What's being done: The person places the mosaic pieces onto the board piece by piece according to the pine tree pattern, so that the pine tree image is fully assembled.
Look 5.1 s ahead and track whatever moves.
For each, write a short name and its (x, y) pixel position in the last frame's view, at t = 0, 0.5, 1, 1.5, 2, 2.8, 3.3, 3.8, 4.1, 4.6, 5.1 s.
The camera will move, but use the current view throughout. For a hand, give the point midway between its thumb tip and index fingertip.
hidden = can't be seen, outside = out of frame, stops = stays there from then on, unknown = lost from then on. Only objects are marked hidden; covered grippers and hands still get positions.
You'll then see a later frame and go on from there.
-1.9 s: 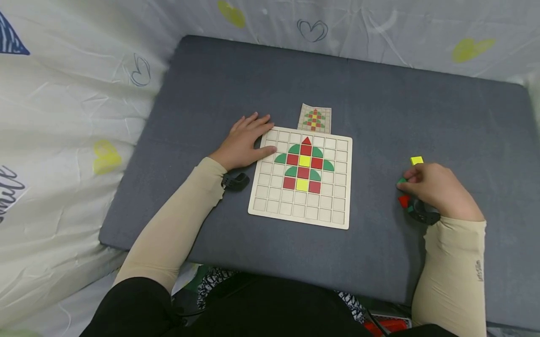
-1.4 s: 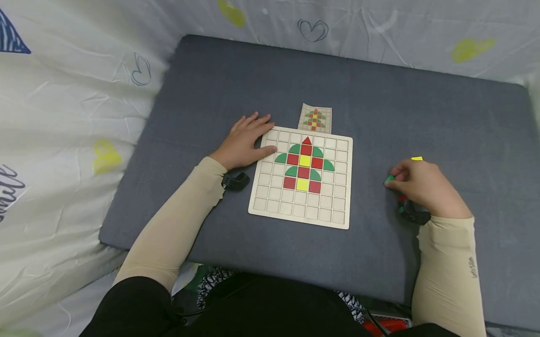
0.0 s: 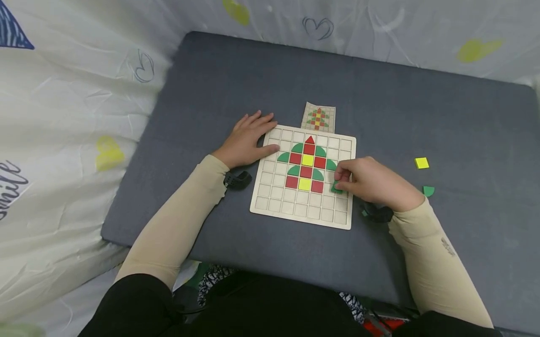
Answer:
green quarter-circle tile: (428, 191) (428, 191) (428, 191) hidden hidden (426, 188) (427, 187) (406, 177) (386, 170) (345, 167) (312, 168)
right hand: (334, 188) (327, 189) (328, 190) (354, 173) (388, 172) (425, 186) (424, 188) (405, 179) (383, 171) (346, 166) (310, 167)

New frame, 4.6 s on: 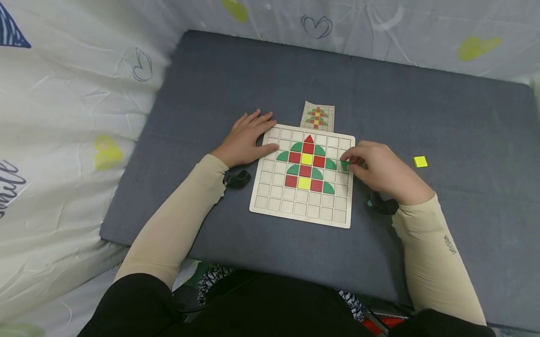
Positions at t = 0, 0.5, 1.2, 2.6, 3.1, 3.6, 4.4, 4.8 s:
green quarter-circle tile: (344, 166) (311, 167) (278, 181) stops
red square tile: (409, 201) (409, 201) (409, 201) (409, 201) (408, 202) (407, 204) (374, 195) (334, 190)
right hand: (345, 164) (309, 166) (276, 178) (315, 174) (371, 175) (404, 190) (375, 194) (335, 190)

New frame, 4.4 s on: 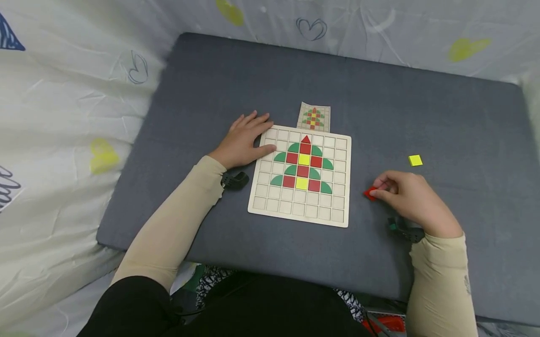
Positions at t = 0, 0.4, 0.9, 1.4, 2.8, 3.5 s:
red square tile: (371, 194) (331, 189) (300, 191) (299, 196) stops
yellow square tile: (415, 160) (415, 160) (415, 160) (415, 160) (406, 161) (310, 203)
right hand: (371, 193) (332, 190) (300, 194) (299, 194) (398, 159) (309, 192)

